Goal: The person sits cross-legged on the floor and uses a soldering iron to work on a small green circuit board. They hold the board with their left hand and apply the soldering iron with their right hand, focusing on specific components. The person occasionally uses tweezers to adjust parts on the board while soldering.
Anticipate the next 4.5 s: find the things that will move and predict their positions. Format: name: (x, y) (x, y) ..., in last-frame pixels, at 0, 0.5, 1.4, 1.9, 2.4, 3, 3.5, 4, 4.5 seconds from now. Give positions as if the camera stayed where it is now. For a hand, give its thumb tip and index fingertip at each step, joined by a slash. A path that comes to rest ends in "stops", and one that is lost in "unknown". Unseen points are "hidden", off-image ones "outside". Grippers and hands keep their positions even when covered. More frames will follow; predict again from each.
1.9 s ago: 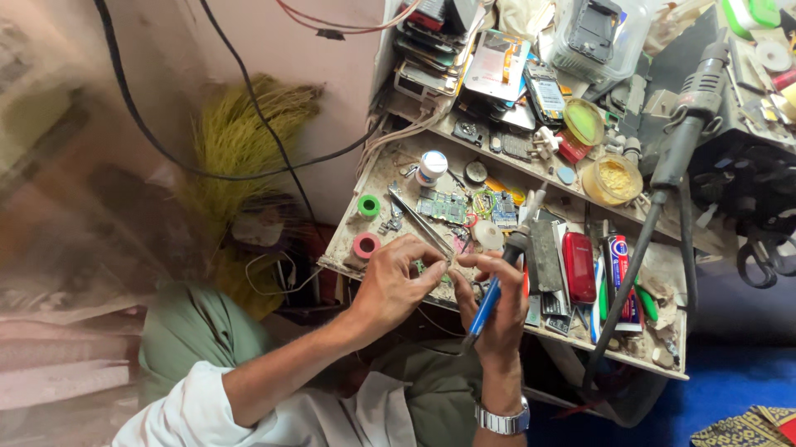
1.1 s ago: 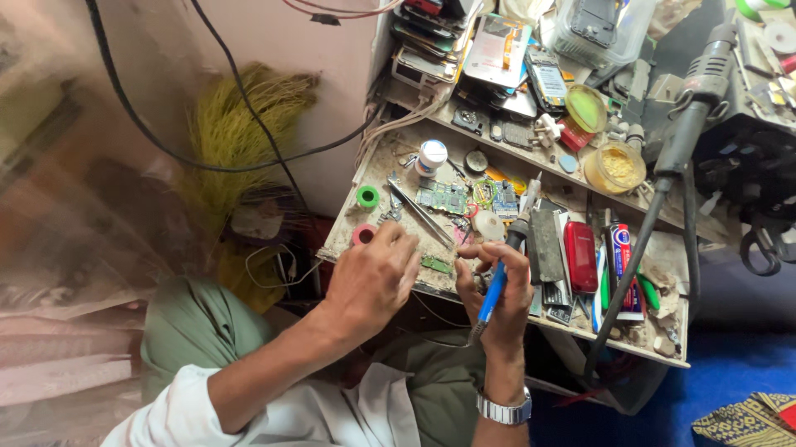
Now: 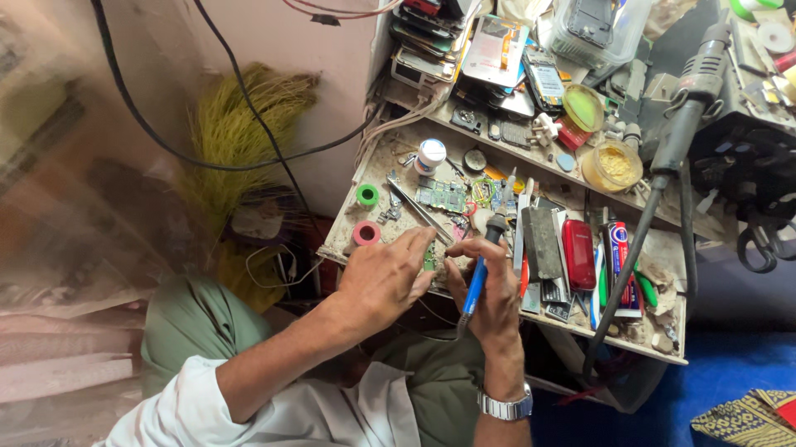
blue-handled soldering iron: (488, 252) (474, 250) (475, 252) (487, 252) (490, 252) (498, 235) (499, 233) (501, 237) (501, 256)
left hand: (433, 278)/(429, 228) (432, 278)/(434, 218) (432, 279)/(437, 214) (435, 278)/(430, 207) (437, 279)/(423, 197) (436, 289)/(438, 202) (424, 288)/(434, 222) (417, 285)/(432, 266) (414, 283)/(426, 270)
right hand: (446, 263)/(469, 245) (441, 264)/(459, 246) (441, 262)/(459, 242) (449, 260)/(471, 242) (459, 254)/(473, 240) (455, 239)/(480, 220) (452, 237)/(481, 218) (460, 238)/(484, 222) (466, 258)/(485, 243)

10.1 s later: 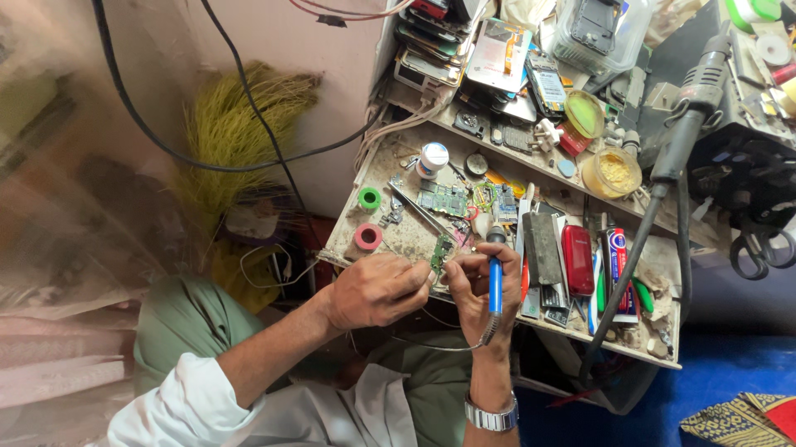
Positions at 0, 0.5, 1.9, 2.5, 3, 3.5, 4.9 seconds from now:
blue-handled soldering iron: (496, 261) (498, 259) (505, 260) (497, 273) (496, 272) (502, 265) (481, 287)
small green circuit board: (442, 255) (443, 254) (438, 249) (438, 253) (437, 252) (432, 262) (411, 256)
left hand: (417, 295)/(422, 285) (419, 295)/(424, 284) (413, 280)/(423, 266) (410, 293)/(420, 277) (408, 293)/(420, 276) (427, 272)/(437, 249) (404, 259)/(413, 263)
right hand: (449, 266)/(479, 247) (450, 266)/(482, 246) (442, 262)/(471, 263) (440, 271)/(467, 272) (438, 271)/(470, 270) (442, 271)/(486, 254) (420, 294)/(466, 275)

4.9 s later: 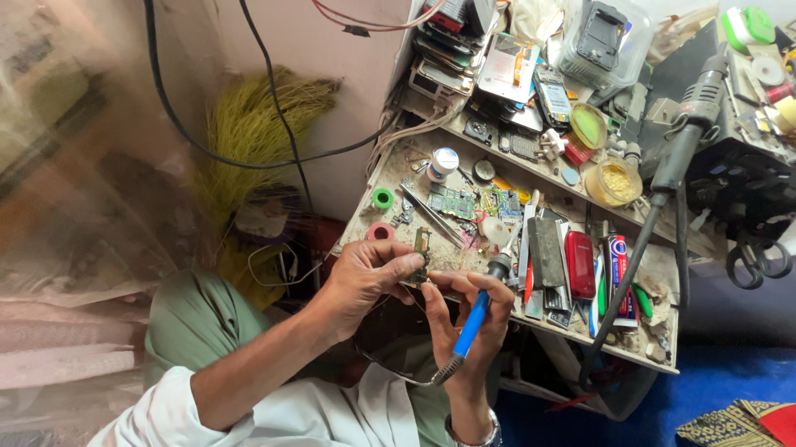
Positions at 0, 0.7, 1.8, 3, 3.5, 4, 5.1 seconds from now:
blue-handled soldering iron: (488, 288) (474, 283) (477, 285) (473, 282) (472, 282) (468, 291) (459, 293)
small green circuit board: (420, 256) (404, 280) (408, 283) (404, 282) (398, 281) (326, 250) (329, 249)
left hand: (414, 259)/(422, 264) (396, 276)/(406, 284) (401, 284)/(409, 291) (398, 283)/(407, 289) (390, 279)/(399, 281) (325, 249)/(329, 255) (330, 245)/(332, 252)
right hand: (428, 293)/(473, 276) (419, 296)/(459, 273) (423, 296)/(469, 272) (422, 294)/(463, 271) (423, 292)/(463, 271) (423, 301)/(456, 279) (411, 307)/(443, 283)

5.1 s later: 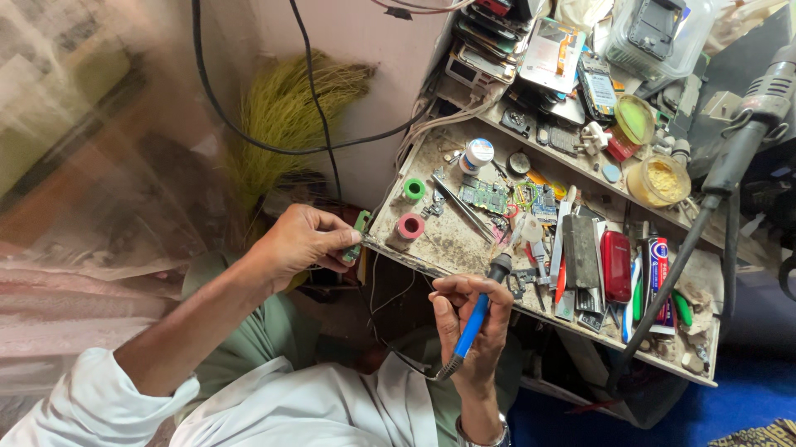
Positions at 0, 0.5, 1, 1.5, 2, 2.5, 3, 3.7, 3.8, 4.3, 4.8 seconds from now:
blue-handled soldering iron: (489, 289) (484, 293) (442, 301) (434, 297) stops
right hand: (438, 301)/(472, 279) (459, 321)/(473, 279) (433, 294)/(436, 278) (424, 292)/(426, 278) (421, 293)/(424, 280) stops

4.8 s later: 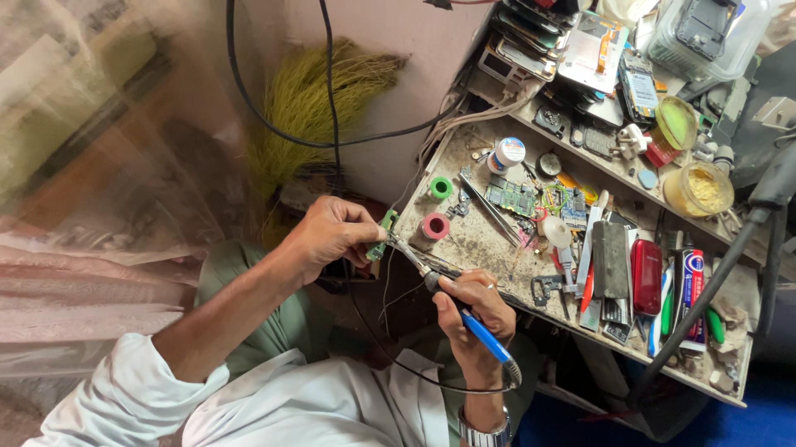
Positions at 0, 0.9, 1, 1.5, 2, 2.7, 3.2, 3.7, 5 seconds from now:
blue-handled soldering iron: (451, 300) (453, 298) (453, 298) (456, 298) (457, 298) (451, 297) (457, 299) (454, 301) (434, 260)
right hand: (435, 297)/(444, 283) (439, 292)/(443, 278) (440, 291)/(443, 278) (447, 294)/(449, 280) (448, 294)/(450, 280) (437, 293)/(443, 279) (445, 297)/(449, 282) (442, 299)/(445, 284) (411, 259)/(418, 246)

